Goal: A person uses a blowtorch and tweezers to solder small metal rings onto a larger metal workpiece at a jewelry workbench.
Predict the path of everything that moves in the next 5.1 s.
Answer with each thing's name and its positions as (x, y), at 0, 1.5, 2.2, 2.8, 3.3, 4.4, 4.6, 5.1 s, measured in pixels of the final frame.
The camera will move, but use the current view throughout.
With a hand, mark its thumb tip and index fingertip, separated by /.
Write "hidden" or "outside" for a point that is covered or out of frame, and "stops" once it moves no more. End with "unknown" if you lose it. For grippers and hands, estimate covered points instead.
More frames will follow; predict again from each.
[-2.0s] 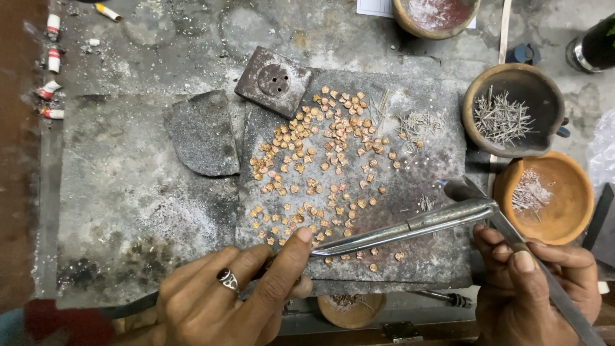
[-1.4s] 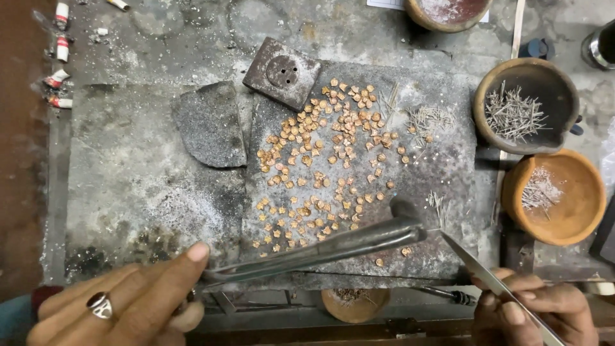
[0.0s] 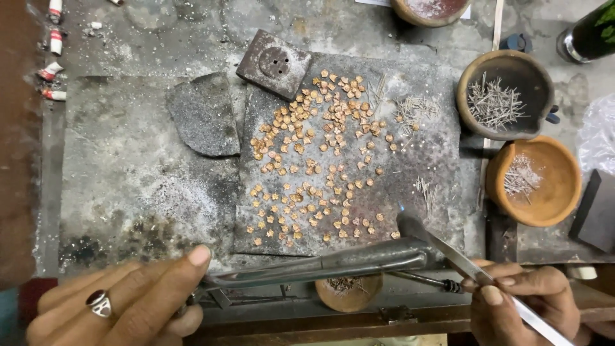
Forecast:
metal blowtorch: (322, 266) (347, 274) (348, 274) (329, 263) (295, 237) (325, 233) (337, 236) (387, 220)
long metal tweezers: (490, 286) (467, 286) (467, 286) (468, 287) (452, 314) (496, 281) (493, 267) (510, 248)
left hand: (190, 275)/(200, 251) (241, 280)/(247, 255) (243, 278)/(249, 253) (211, 271)/(218, 246) (154, 281)/(162, 229) (188, 253)/(214, 228) (216, 246)/(231, 229) (284, 246)/(280, 218)
right hand: (492, 291)/(511, 290) (473, 296)/(490, 300) (470, 294)/(490, 300) (470, 295)/(489, 301) (472, 340)/(478, 323) (489, 294)/(498, 289) (496, 276)/(513, 269) (506, 239)/(518, 244)

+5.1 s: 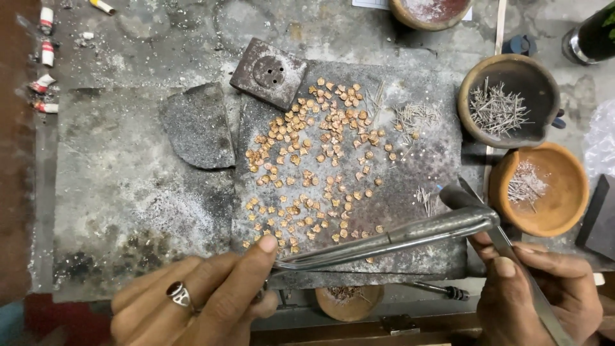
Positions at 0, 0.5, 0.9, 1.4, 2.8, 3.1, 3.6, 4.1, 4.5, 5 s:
metal blowtorch: (384, 241) (396, 225) (401, 227) (407, 224) (326, 248) (302, 283) (322, 291) (327, 283) (329, 279) (331, 277)
long metal tweezers: (514, 261) (513, 260) (515, 260) (515, 258) (465, 289) (455, 287) stops
left hand: (277, 268)/(272, 241) (308, 253)/(300, 229) (308, 253)/(299, 230) (326, 251)/(312, 228) (182, 277)/(185, 245) (180, 303)/(183, 266) (209, 305)/(213, 275) (229, 294)/(225, 270) (228, 293)/(227, 269) (235, 289)/(229, 265)
right hand: (510, 252)/(522, 258) (506, 253)/(521, 255) (511, 255)/(526, 257) (512, 257)/(526, 257) (476, 318)/(486, 305) (461, 307)/(473, 303) (463, 304)/(478, 302) stops

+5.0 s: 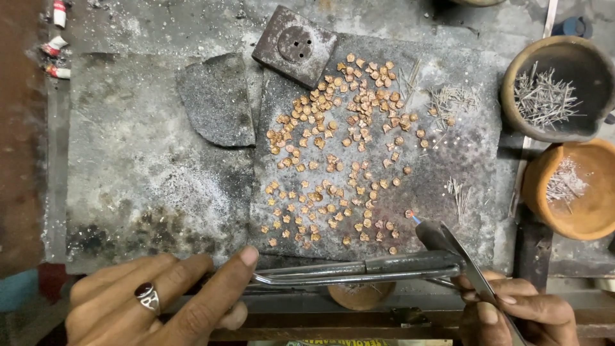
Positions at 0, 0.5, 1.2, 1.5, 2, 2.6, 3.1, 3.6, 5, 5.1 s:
metal blowtorch: (357, 270) (357, 270) (279, 216) (287, 218) (313, 227) (319, 233) (322, 240) (328, 243) (336, 242) (335, 240)
long metal tweezers: (482, 284) (482, 282) (490, 289) (520, 307) (536, 285) (503, 284) (528, 257) (569, 251) (557, 233) (555, 238)
left hand: (254, 277)/(250, 252) (251, 278)/(249, 252) (160, 289)/(157, 228) (155, 309)/(146, 231) (187, 277)/(179, 223) (200, 266)/(187, 228) (196, 263)/(188, 227) (202, 272)/(191, 228) (191, 255)/(196, 232) (214, 268)/(201, 230)
right hand: (487, 305)/(505, 304) (486, 303)/(503, 303) (478, 317)/(479, 303) (558, 340)/(546, 318) (530, 294)/(551, 292) (491, 278)/(508, 274) (504, 242)/(527, 231) (535, 244)/(559, 229) (555, 255)/(554, 225) (549, 254)/(552, 227)

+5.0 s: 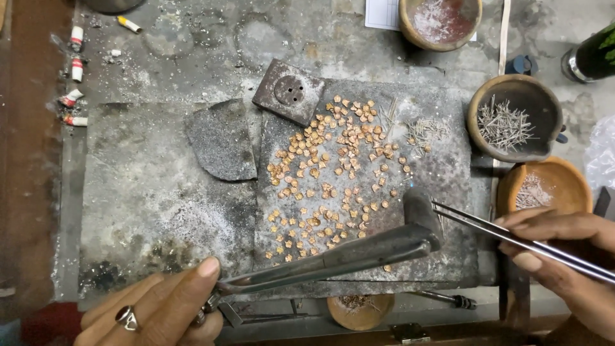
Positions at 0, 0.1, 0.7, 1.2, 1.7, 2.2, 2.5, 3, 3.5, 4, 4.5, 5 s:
metal blowtorch: (332, 261) (331, 260) (326, 262) (331, 258) (329, 262) (322, 260) (323, 259) (324, 257) (323, 258) (317, 264) (329, 257) (320, 262)
long metal tweezers: (524, 241) (523, 246) (531, 229) (525, 247) (534, 229) (518, 227) (520, 227) (520, 220) (522, 236) (545, 287) (521, 294) (552, 296)
left hand: (200, 282)/(207, 259) (221, 293)/(211, 257) (207, 285)/(209, 256) (221, 292)/(212, 255) (208, 303)/(203, 254) (213, 315)/(206, 258) (213, 308)/(205, 255) (215, 333)/(208, 262) (214, 317)/(213, 259) (211, 321)/(212, 257) (212, 288)/(227, 259) (220, 309)/(223, 257)
right hand: (525, 261)/(521, 235) (520, 260)/(520, 236) (513, 239)/(527, 224) (510, 255)/(518, 241) (512, 235)/(523, 219) (490, 235)/(490, 212) (491, 229)/(491, 212) (492, 225)/(491, 207) (490, 241)/(483, 226) (544, 295)/(552, 279) (467, 272)/(477, 260) (544, 301)/(558, 292)

